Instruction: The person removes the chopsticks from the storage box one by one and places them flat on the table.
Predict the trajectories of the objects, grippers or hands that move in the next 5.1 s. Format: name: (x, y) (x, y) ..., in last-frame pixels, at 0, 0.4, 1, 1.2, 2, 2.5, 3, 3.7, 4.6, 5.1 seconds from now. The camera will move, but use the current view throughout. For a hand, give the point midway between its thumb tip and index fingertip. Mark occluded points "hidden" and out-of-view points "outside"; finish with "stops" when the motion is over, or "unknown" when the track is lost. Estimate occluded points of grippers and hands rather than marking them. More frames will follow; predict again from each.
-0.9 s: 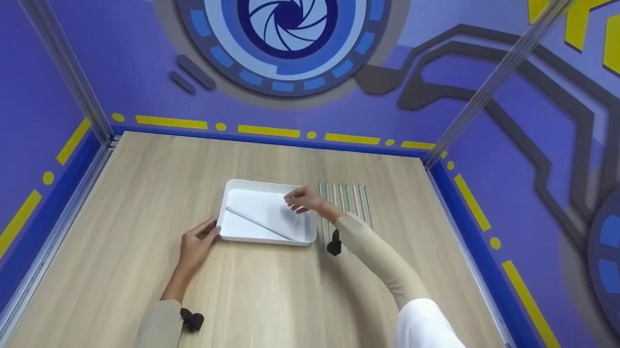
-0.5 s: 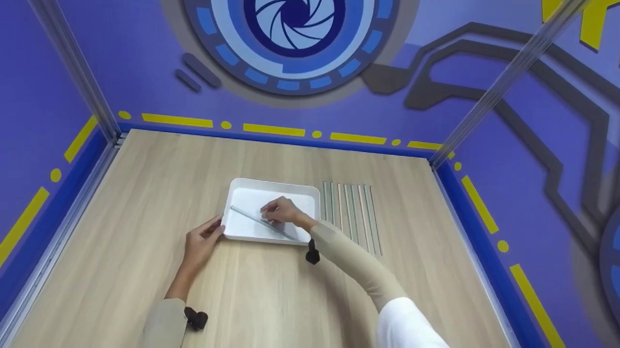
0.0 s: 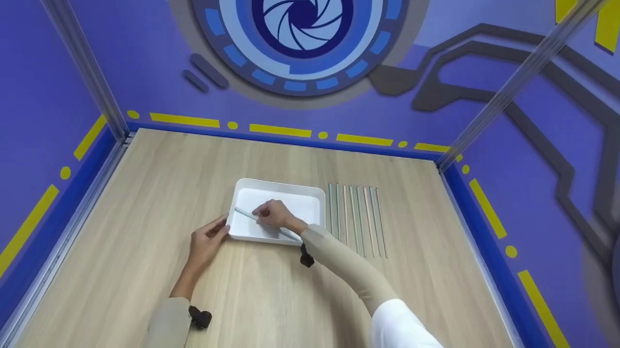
pale green chopstick: (267, 224) (269, 224) (274, 214) (279, 211) (309, 193) (343, 201) (362, 209) (389, 215) (388, 223) (386, 223)
right hand: (260, 221) (260, 222) (266, 210) (271, 203) (311, 180) (345, 182) (364, 191) (390, 199) (388, 210) (386, 209)

